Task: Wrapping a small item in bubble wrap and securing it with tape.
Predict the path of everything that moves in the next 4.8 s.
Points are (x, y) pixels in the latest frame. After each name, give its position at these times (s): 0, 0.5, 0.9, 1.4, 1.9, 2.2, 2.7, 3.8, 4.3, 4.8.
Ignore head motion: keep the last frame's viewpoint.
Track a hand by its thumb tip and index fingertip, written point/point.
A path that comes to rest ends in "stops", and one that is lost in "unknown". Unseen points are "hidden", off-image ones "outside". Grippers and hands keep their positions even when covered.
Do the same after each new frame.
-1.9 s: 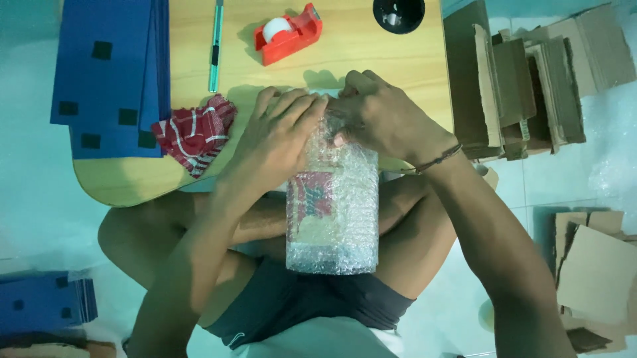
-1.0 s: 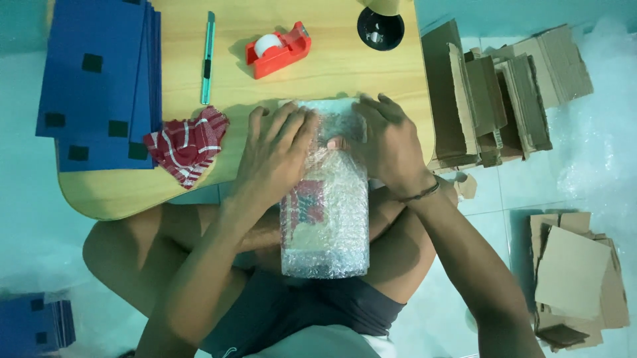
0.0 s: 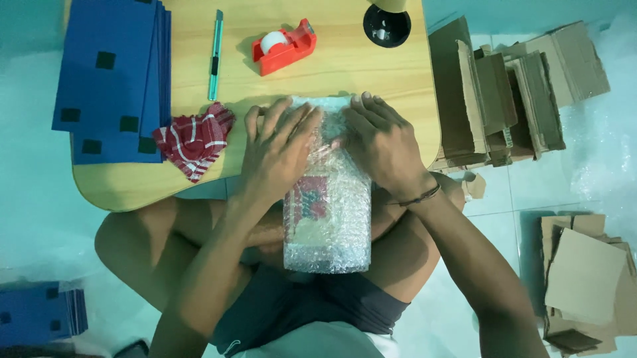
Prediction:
bubble-wrapped box: (327, 186) (329, 186) (327, 186) (315, 179) (310, 173) (312, 172) (304, 174) (311, 172) stops
red tape dispenser: (285, 49) (285, 49) (285, 49) (345, 72) (348, 84) (346, 89) (349, 98) (356, 102) stops
left hand: (309, 134)/(321, 109) (318, 150)/(345, 115) (289, 68)/(272, 2) (346, 94)/(332, 47) (331, 105)/(345, 55) (327, 107)/(344, 59) (321, 106)/(349, 74) (332, 106)/(350, 81) (341, 113)/(351, 81) (339, 113)/(349, 82)
right hand: (334, 139)/(341, 111) (342, 135)/(343, 111) (335, 140)/(346, 110) (331, 127)/(342, 103) (390, 80)/(401, 63) (362, 89)/(374, 78) (384, 103)/(384, 95) (402, 111)/(397, 112) (396, 114)/(395, 121) (393, 116)/(397, 120)

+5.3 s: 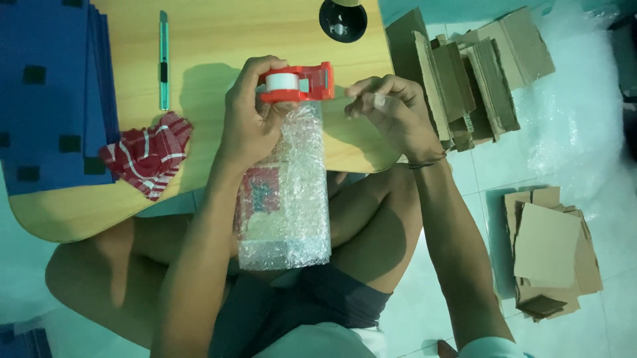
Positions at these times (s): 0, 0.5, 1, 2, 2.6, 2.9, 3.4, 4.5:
bubble-wrapped box: (284, 179) (288, 177) (286, 175) (288, 179) (290, 179) (290, 181) (269, 171) (261, 168)
red tape dispenser: (297, 84) (278, 63) (193, 20) (228, 40) stops
left hand: (300, 99)/(282, 65) (288, 86)/(256, 48) (210, 41)/(173, 5) (298, 75)/(295, 68) (302, 71)/(306, 76) (290, 77)/(304, 71) (301, 105)/(285, 82) (290, 122)/(282, 116)
right hand: (377, 100)/(377, 106) (318, 97)/(321, 49) (299, 118)/(319, 72) (300, 122)/(311, 69) (299, 122)/(307, 72) (290, 118)/(355, 50) (307, 113)/(353, 56) (312, 125)/(312, 80)

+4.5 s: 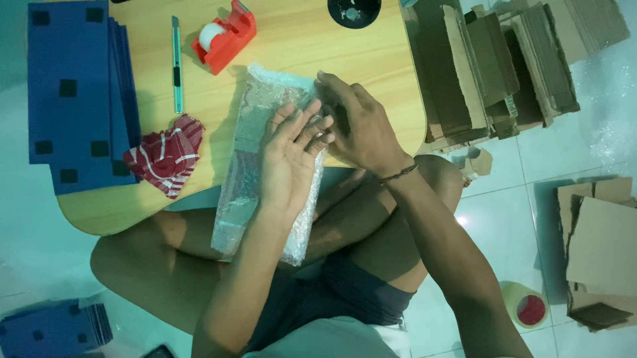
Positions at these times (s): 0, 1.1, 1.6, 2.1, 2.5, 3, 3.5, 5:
bubble-wrapped box: (271, 164) (285, 168) (283, 168) (285, 168) (283, 168) (282, 167) (273, 164) (276, 161)
left hand: (295, 117)/(290, 111) (311, 101)/(318, 99) (309, 106)/(317, 106) (305, 110)/(318, 96) (300, 126)/(319, 109) (332, 133)/(323, 95) (258, 147)/(247, 98) (284, 231)/(262, 213)
right hand: (323, 118)/(318, 71) (330, 117)/(330, 71) (328, 117)/(335, 67) (332, 116)/(341, 65) (330, 115)/(341, 64) (333, 115)/(343, 61) (334, 121)/(318, 97) (336, 114)/(318, 98)

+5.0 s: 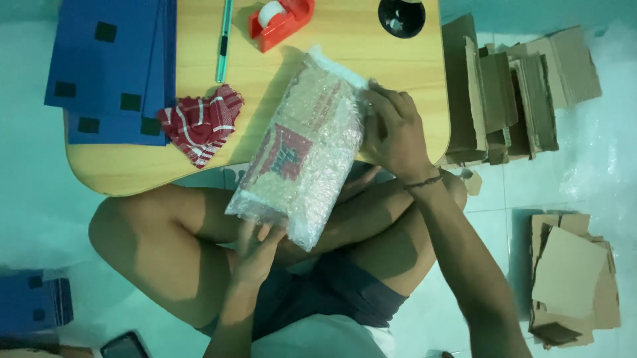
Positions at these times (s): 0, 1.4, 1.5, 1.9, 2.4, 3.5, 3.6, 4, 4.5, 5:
bubble-wrapped box: (301, 149) (325, 135) (329, 136) (330, 136) (322, 138) (349, 136) (350, 140) (354, 148) (349, 144) (352, 153)
left hand: (295, 221)/(269, 202) (282, 187)/(275, 163) (282, 187)/(275, 163) (281, 191)/(272, 171) (268, 187)/(262, 178) (358, 57)/(325, 86) (362, 51)/(327, 88) (360, 71)/(356, 69) (353, 72)/(336, 80) (349, 77)/(345, 80)
right hand: (374, 113)/(361, 94) (347, 183)/(372, 146) (346, 185)/(372, 149) (372, 171)/(404, 137) (405, 189)/(414, 173) (369, 93)/(363, 73) (366, 86)/(367, 71) (365, 79)/(379, 96) (370, 72)/(374, 87) (370, 77)/(365, 69)

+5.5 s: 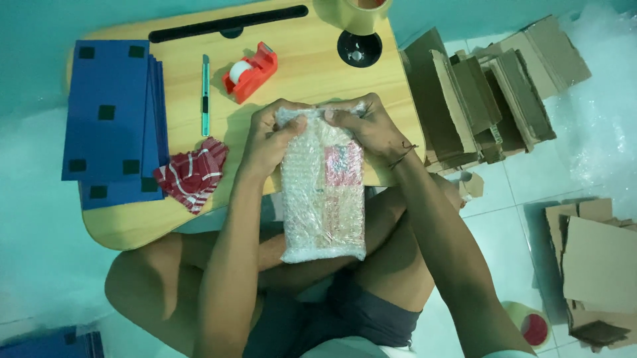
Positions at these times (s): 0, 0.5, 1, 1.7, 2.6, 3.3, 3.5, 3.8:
bubble-wrapped box: (322, 183) (320, 187) (322, 192) (317, 201) (320, 193) (325, 203) stops
red tape dispenser: (251, 74) (251, 74) (251, 74) (251, 74) (253, 65) (331, 118) (332, 121) (321, 128)
left hand: (309, 117)/(307, 119) (307, 110)/(308, 107) (295, 129)/(305, 121) (293, 132)/(303, 125) (252, 80)/(219, 44) (335, 133)/(316, 102) (333, 139)/(317, 109) (326, 145)/(304, 115)
right hand: (325, 119)/(320, 107) (320, 122)/(318, 109) (324, 127)/(319, 115) (291, 153)/(299, 119) (299, 152)/(306, 125) (312, 147)/(324, 147) (318, 145)/(332, 147) (312, 145)/(326, 136)

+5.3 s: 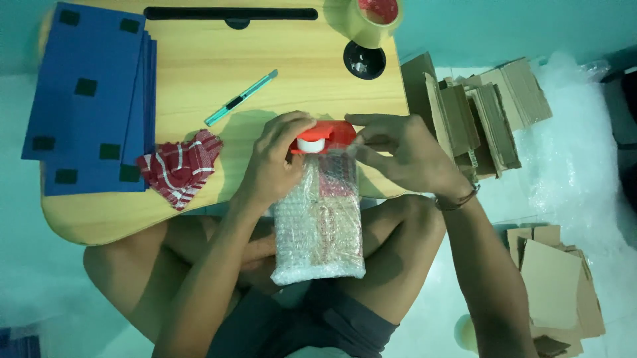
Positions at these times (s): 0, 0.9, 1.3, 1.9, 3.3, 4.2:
right hand: (361, 154)/(359, 151) (363, 146)/(361, 149) (367, 151)/(366, 148) (362, 148)/(360, 147) (362, 144)/(359, 147) (374, 131)/(368, 133)

